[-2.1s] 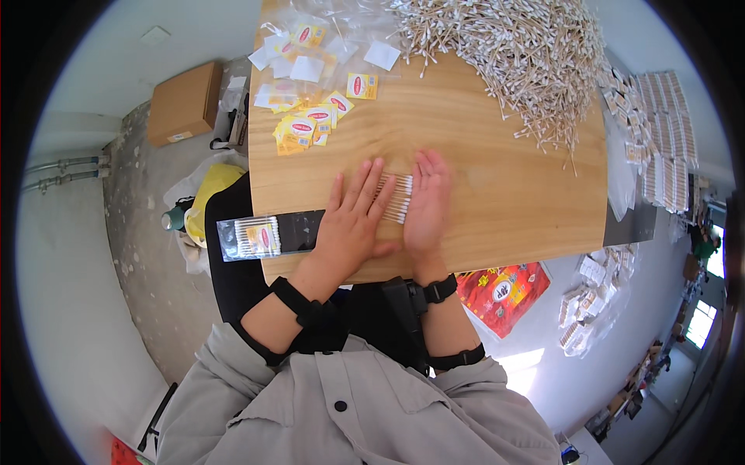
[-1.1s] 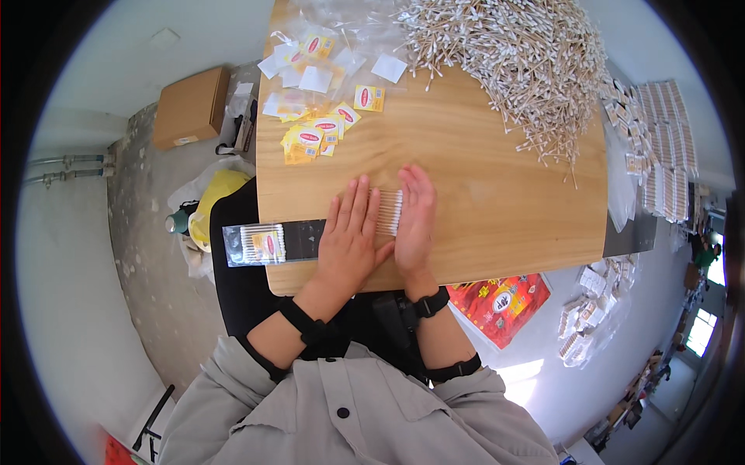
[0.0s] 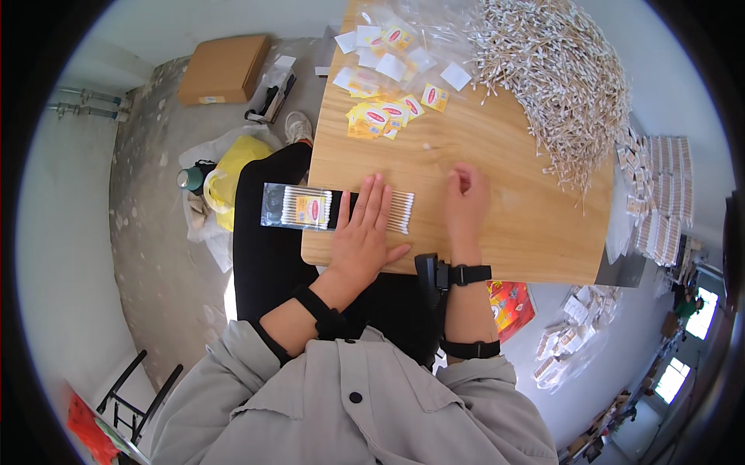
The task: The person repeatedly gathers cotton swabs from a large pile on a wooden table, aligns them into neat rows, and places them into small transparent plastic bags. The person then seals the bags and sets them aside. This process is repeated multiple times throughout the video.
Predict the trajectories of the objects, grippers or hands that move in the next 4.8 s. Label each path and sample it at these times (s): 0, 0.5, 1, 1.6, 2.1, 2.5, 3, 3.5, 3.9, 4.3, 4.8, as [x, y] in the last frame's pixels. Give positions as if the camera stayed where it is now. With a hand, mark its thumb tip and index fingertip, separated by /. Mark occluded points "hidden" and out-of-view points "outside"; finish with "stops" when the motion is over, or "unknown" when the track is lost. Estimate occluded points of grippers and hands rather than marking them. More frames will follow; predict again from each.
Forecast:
bunch of cotton swabs: [395, 212] [377, 214] [374, 213] [376, 212] [372, 212] [359, 212] [372, 212] [361, 212] [365, 212] [367, 210] [352, 209]
single cotton swab: [441, 158] [496, 134] stops
left hand: [404, 248]/[385, 186] [381, 244]/[364, 190] [380, 238]/[361, 190] [383, 246]/[367, 190] [382, 248]/[362, 192] [342, 233]/[323, 186] [385, 260]/[363, 201] [285, 197]/[252, 178] [292, 181]/[300, 189] stops
right hand: [447, 173]/[453, 167] [420, 190]/[404, 170] [422, 190]/[408, 171] [402, 191]/[399, 173] [389, 186]/[397, 160] [393, 188]/[394, 159] [394, 185]/[402, 162] [390, 182]/[396, 162] [395, 184]/[397, 162] [397, 185]/[396, 161] [375, 182]/[376, 156]

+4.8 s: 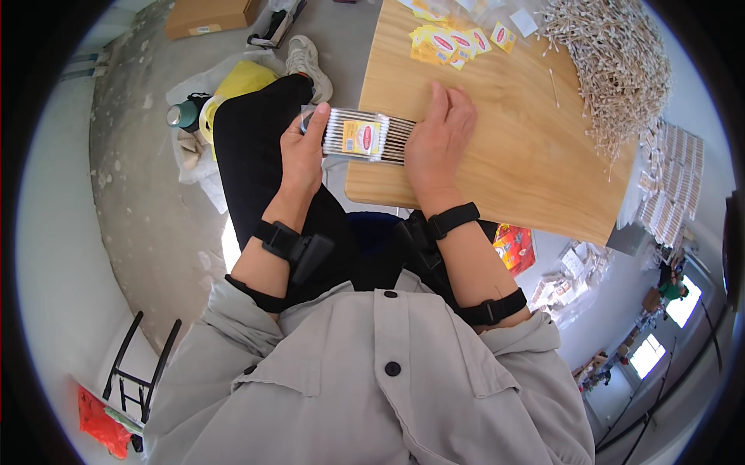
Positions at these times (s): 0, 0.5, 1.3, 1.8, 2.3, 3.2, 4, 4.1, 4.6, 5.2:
clear plastic swab bag with yellow label: [350, 134] [350, 133] [356, 126] [355, 130] [354, 133] [329, 137] [345, 134] stops
flat black loading card: [393, 139] [390, 138] [420, 140] [403, 140] [395, 139] [397, 144] [423, 144] stops
bunch of cotton swabs: [399, 139] [382, 137] [393, 133] [394, 137] [381, 137] hidden hidden hidden hidden hidden
left hand: [322, 106]/[332, 113] [324, 104]/[333, 113] [325, 100]/[335, 119] [329, 103]/[340, 115] [325, 103]/[340, 117] [278, 114]/[279, 108] [497, 153]/[515, 112] [496, 156]/[514, 116] [482, 176]/[502, 136] [482, 182]/[503, 146]
right hand: [429, 112]/[435, 84] [409, 103]/[416, 77] [456, 112]/[463, 95] [430, 128]/[433, 108] [421, 125]/[420, 99] [467, 105]/[489, 96] [572, 81]/[575, 94] [573, 82]/[573, 93] [537, 107]/[540, 106] [528, 107]/[546, 99]

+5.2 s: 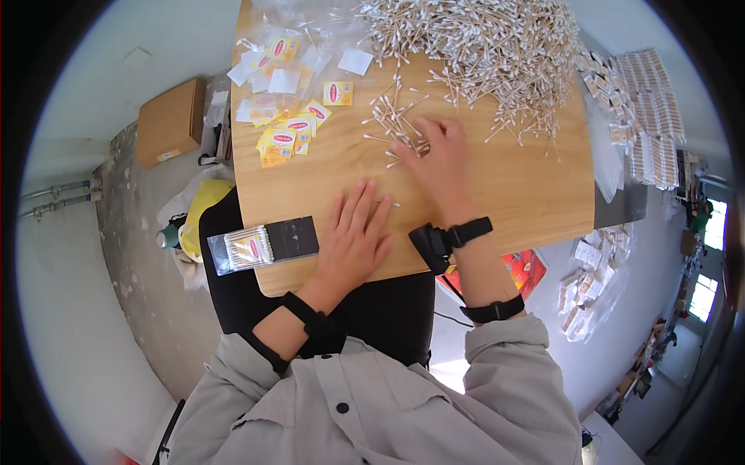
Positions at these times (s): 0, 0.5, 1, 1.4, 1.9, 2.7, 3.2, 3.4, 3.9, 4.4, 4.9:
bunch of cotton swabs: [398, 126] [381, 169] [382, 172] [374, 183] [391, 200] [389, 202] [389, 206] [388, 204] [386, 199] [394, 205] [386, 204]
left hand: [388, 239]/[388, 197] [389, 238]/[389, 195] [389, 239]/[390, 197] [383, 244]/[385, 202] [391, 241]/[375, 180] [387, 247]/[366, 180] [392, 253]/[371, 186] unknown
right hand: [407, 141]/[421, 122] [401, 145]/[401, 136] [412, 107]/[418, 95] [369, 148]/[372, 131] [431, 166]/[452, 157] [433, 174]/[434, 161] [430, 187]/[433, 178] [418, 178]/[420, 168] [377, 127]/[381, 121] [429, 118]/[431, 108] [419, 120]/[420, 107]

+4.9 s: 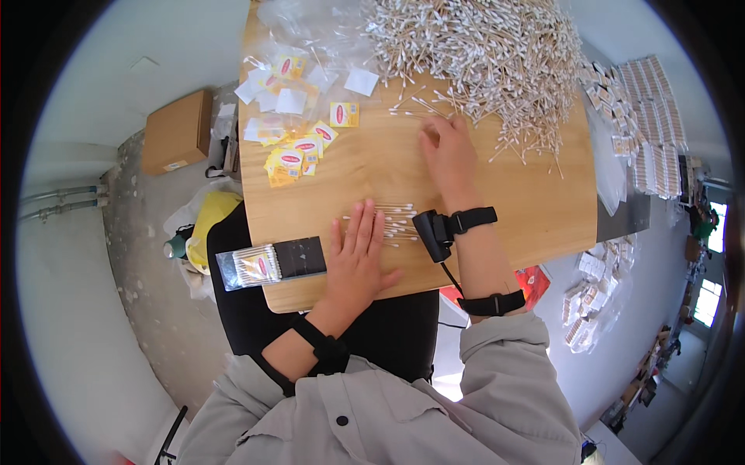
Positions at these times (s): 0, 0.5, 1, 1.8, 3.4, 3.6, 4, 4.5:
right hand: [422, 139]/[424, 127] [413, 142]/[414, 137] [425, 229]/[429, 219] [453, 189]/[455, 182] [428, 234]/[430, 207] [421, 221]/[430, 200] [401, 226]/[401, 215] [402, 231]/[405, 223]

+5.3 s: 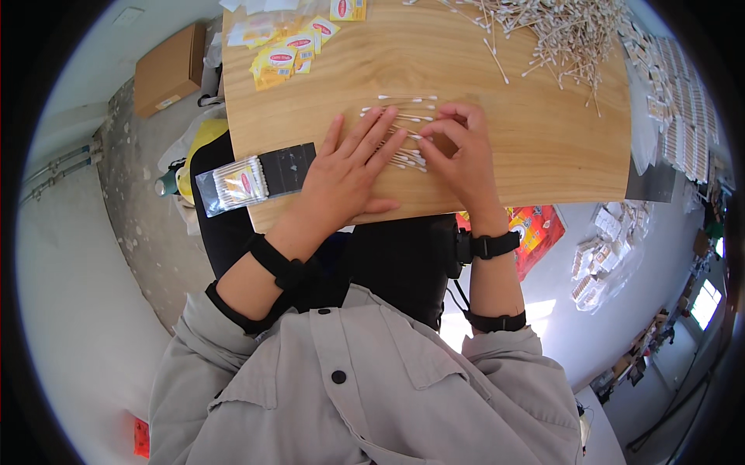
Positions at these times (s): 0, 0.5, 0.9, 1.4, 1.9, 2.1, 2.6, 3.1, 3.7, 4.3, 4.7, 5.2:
bunch of cotton swabs: [403, 139] [402, 136] [408, 138] [396, 143] [395, 138] [396, 138] [399, 140] [389, 142] [386, 143] [394, 143] [388, 142] [387, 143]
left hand: [392, 206]/[403, 129] [399, 204]/[402, 124] [392, 190]/[411, 105] [396, 199]/[382, 116] [398, 194]/[382, 116] unknown
right hand: [424, 141]/[428, 132] [426, 142]/[428, 130] [471, 126]/[464, 102] [425, 158]/[430, 139] [416, 161]/[418, 150] [416, 157]/[419, 149] [464, 140]/[457, 122] [435, 134]/[433, 105] [457, 91]/[441, 71] [459, 94]/[434, 71] [444, 117]/[428, 88] [449, 115]/[426, 87]

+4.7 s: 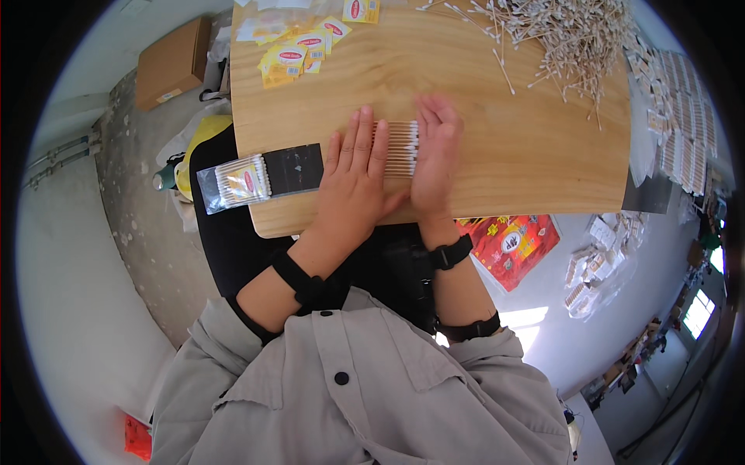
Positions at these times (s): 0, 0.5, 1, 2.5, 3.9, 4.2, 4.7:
bunch of cotton swabs: [395, 148] [393, 149] [388, 148] [387, 153] [346, 161] stops
left hand: [404, 197]/[380, 121] [403, 188]/[379, 117] [398, 205]/[369, 120] [395, 184]/[374, 124] [366, 203]/[328, 132] stops
right hand: [452, 126]/[436, 96] [456, 124]/[434, 95] [421, 114]/[425, 99] [444, 131]/[421, 102] [391, 152]/[395, 123] [378, 165]/[394, 133] [390, 144]/[392, 112]

